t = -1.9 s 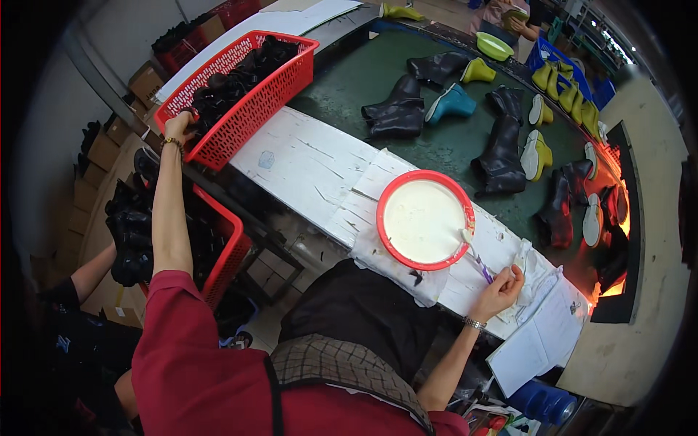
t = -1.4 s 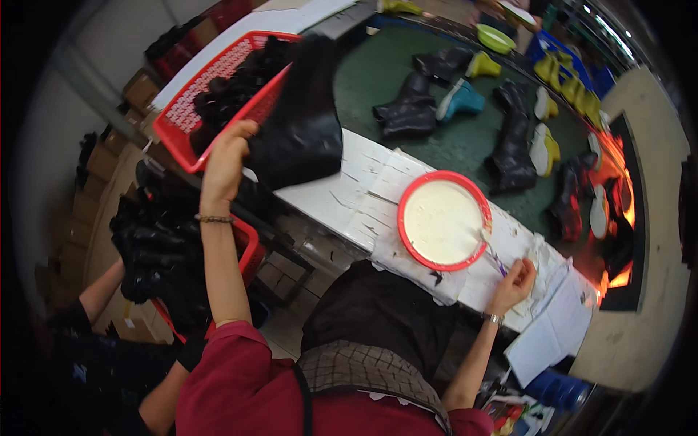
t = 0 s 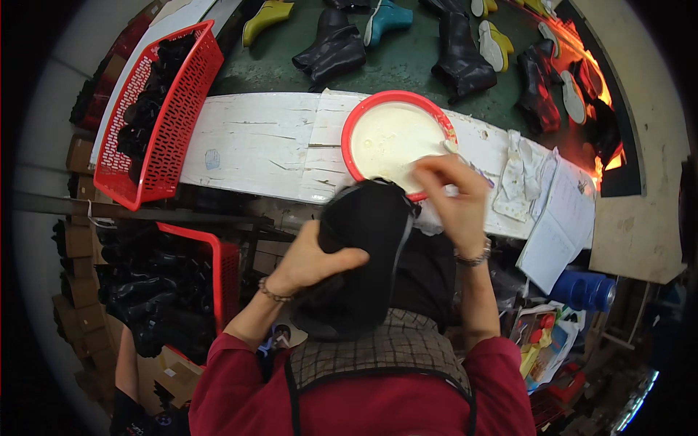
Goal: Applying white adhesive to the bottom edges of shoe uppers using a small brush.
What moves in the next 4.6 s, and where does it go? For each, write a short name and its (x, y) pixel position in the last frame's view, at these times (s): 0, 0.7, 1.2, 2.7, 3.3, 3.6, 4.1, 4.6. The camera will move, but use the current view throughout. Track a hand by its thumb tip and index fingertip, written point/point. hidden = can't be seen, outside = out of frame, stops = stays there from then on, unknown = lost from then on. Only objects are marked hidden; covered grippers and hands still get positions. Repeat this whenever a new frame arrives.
black leather boot upper: (358, 256) (336, 221) (348, 239) (297, 128) (277, 125) (300, 121) (354, 165) (363, 138)
small white and purple glue brush: (460, 159) (462, 164) (450, 164) (457, 160) (457, 160) (464, 152) (444, 129) (428, 167)
left hand: (365, 254)/(367, 231) (340, 214)/(336, 198) (362, 224)/(367, 203) (314, 156)/(266, 100) (259, 176)/(256, 126) (286, 187)/(267, 133) (321, 201)/(308, 147) (341, 195)/(305, 130)
right hand: (417, 173)/(421, 168) (483, 175)/(485, 166) (463, 165)/(466, 153) (468, 168)/(473, 164) (472, 168)/(474, 167) (475, 170)/(477, 166) (459, 141)/(460, 138) (446, 182)/(451, 173)

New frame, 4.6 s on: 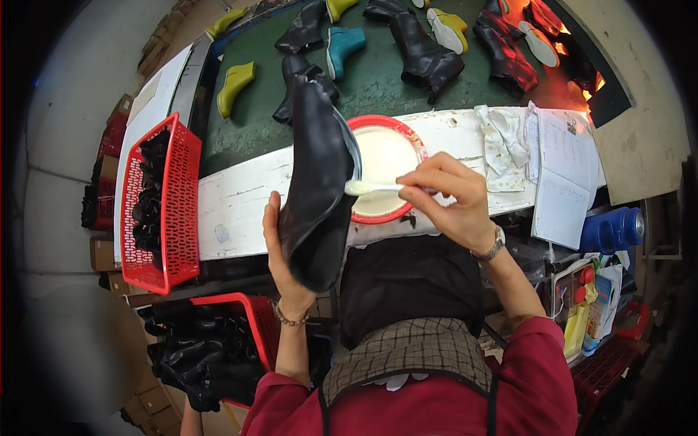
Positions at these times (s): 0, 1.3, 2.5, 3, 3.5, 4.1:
black leather boot upper: (320, 185) (257, 168) (314, 242) (291, 229) (320, 235) (345, 240)
small white and purple glue brush: (382, 187) (404, 164) (387, 189) (410, 185) (416, 161) (398, 179)
left hand: (321, 241)/(269, 199) (268, 217)/(247, 193) (265, 278)/(271, 245) (253, 263)/(258, 236) (288, 272)/(299, 255) (303, 276)/(313, 261)
right hand: (405, 193)/(405, 183) (426, 165)/(427, 161) (407, 186)/(404, 172) (425, 186)/(423, 173) (435, 165)/(432, 158) (416, 174)/(414, 166)

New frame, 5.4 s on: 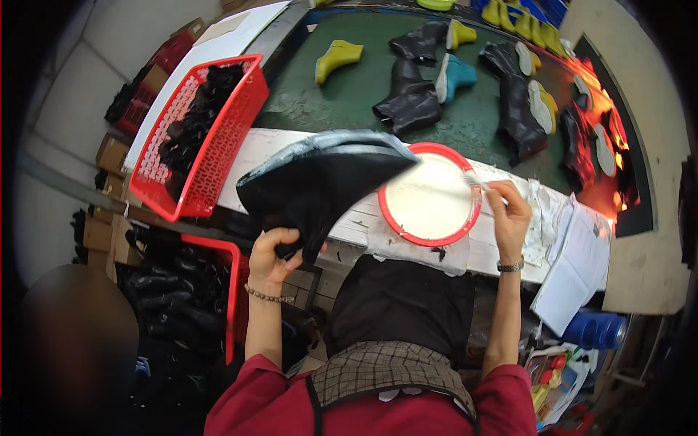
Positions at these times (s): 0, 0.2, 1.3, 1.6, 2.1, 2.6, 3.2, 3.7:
black leather boot upper: (314, 185) (290, 169) (301, 86) (310, 88) stops
black leather boot upper: hidden hidden hidden (176, 179) (173, 173) (123, 166) (306, 172) (311, 162)
small white and purple glue brush: (480, 185) (490, 197) (489, 214) (494, 211) (487, 200) (487, 202) (501, 202) (476, 214)
left hand: (288, 232)/(311, 219) (283, 210)/(302, 198) (293, 116)/(292, 100) (271, 90)/(271, 76) (183, 159)/(169, 161) (125, 183)/(115, 166) (256, 186)/(243, 163) (330, 159)/(287, 121)
right hand: (487, 192)/(485, 189) (505, 198)/(502, 205) (503, 210)/(495, 221) (506, 207)/(497, 218) (501, 199)/(497, 218) (501, 200)/(496, 218) (510, 212)/(507, 213) (488, 225)/(492, 220)

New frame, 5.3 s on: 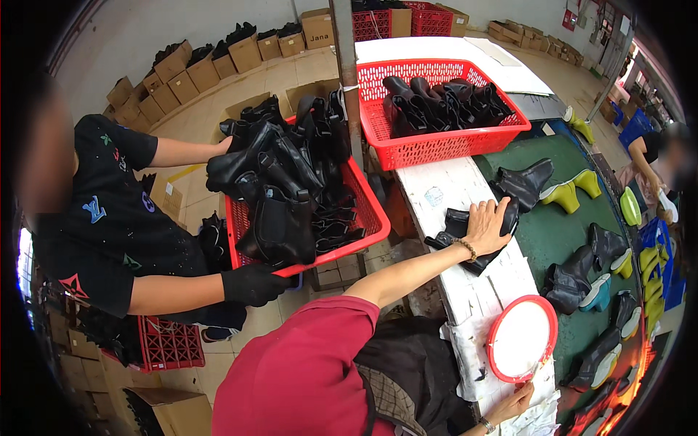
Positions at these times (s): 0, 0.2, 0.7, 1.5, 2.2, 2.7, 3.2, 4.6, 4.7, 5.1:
black leather boot upper: (480, 234) (479, 235) (478, 234) (471, 323) (485, 324) (490, 243) (483, 238) (535, 311) (534, 311) (535, 320)
small white and purple glue brush: (532, 373) (532, 372) (527, 376) (521, 381) (520, 366) (524, 375) (522, 379) (536, 368) stops
left hand: (507, 235)/(505, 196) (506, 235)/(505, 195) (497, 228)/(502, 198) (500, 317)/(507, 304) (518, 315)/(525, 303) (510, 242)/(516, 207) (443, 255)/(485, 242) (497, 318)/(528, 307) (498, 324)/(529, 309) (499, 337)/(533, 313)
right hand: (530, 385)/(524, 383) (531, 385)/(525, 382) (523, 386)/(526, 383) (518, 395)/(525, 393) (520, 375)/(528, 372) (524, 386)/(527, 387) (518, 390)/(520, 392) (530, 379)/(540, 378) (535, 380)/(543, 379) (533, 380)/(538, 378)

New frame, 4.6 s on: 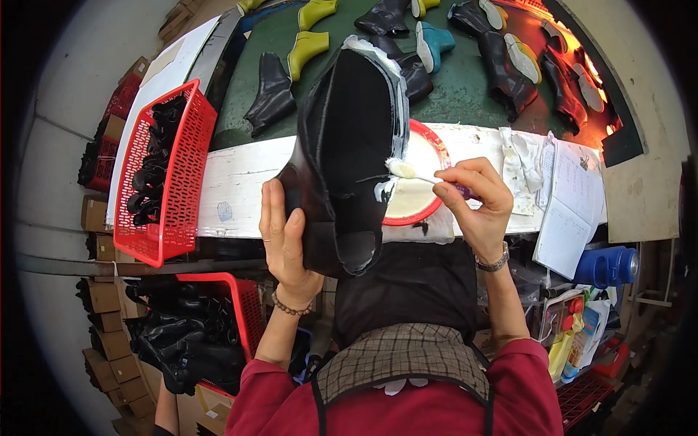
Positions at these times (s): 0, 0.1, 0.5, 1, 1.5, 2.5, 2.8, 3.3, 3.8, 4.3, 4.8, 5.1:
black leather boot upper: (347, 158) (347, 158) (357, 164) (329, 140) (314, 145) (336, 235) (370, 253) (379, 245) (385, 248) (386, 252) (393, 263) (386, 269)
small white and purple glue brush: (423, 177) (427, 167) (429, 170) (412, 209) (429, 177) (434, 195) (389, 186) (444, 167) (408, 203) (419, 203) (396, 202) (419, 207)
left hand: (316, 225)/(293, 202) (326, 224)/(298, 199) (338, 231)/(293, 206) (329, 209)/(281, 180) (278, 200)/(261, 164) (263, 224)/(253, 200) (297, 233)/(294, 208) (305, 254)/(320, 229) (319, 261)/(337, 231) (321, 266)/(343, 230) (321, 271)/(344, 229) (317, 269)/(324, 221)
right hand: (435, 188)/(441, 174) (442, 180)/(447, 168) (442, 180)/(444, 172) (430, 214)/(436, 199) (447, 183)/(450, 178) (453, 195)/(455, 182) (418, 180)/(414, 169) (465, 173)/(467, 160) (432, 195)/(431, 181) (439, 195)/(437, 182) (418, 195)/(417, 177) (434, 203)/(435, 187)

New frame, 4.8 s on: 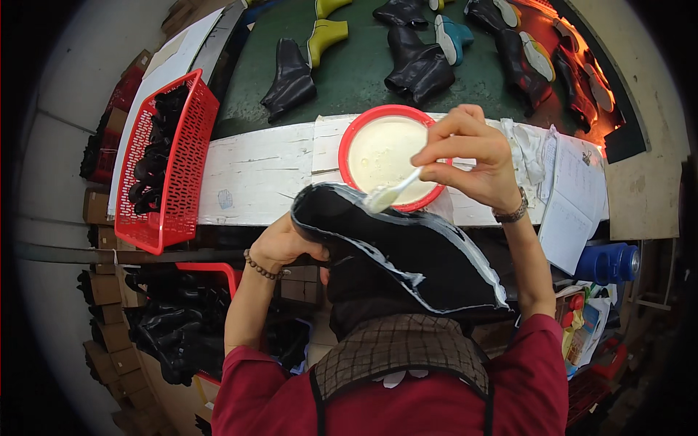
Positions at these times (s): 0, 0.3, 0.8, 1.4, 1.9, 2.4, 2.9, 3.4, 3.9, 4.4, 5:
black leather boot upper: (395, 251) (387, 257) (344, 208) (297, 128) (295, 124) (248, 113) (237, 60) (299, 18) stops
small white and purple glue brush: (398, 189) (422, 195) (464, 193) (369, 181) (402, 130) (479, 114) (492, 146) (490, 160) (492, 141) (534, 163) (382, 133)
stained white cloth rag: (525, 155) (525, 155) (525, 155) (525, 155) (525, 155) (525, 155) (525, 155) (525, 155) (525, 155) (546, 160) (313, 150)
left hand: (322, 258)/(346, 217) (317, 257)/(325, 208) (284, 239)/(286, 207) (284, 184)/(250, 162) (291, 179)/(267, 154) (263, 175)/(242, 157) (244, 91)/(240, 91) (274, 22)/(273, 32) (259, 96)/(263, 65) (458, 245)/(477, 222) (290, 137)/(340, 101)
right hand: (421, 182)/(420, 164) (437, 191)/(437, 175) (472, 193)/(475, 182) (398, 191)/(393, 176) (367, 199)/(388, 133) (450, 136)/(474, 112) (477, 166)/(501, 146) (475, 179)/(501, 158) (475, 161)/(505, 144) (521, 168)/(533, 176) (395, 156)/(399, 127)

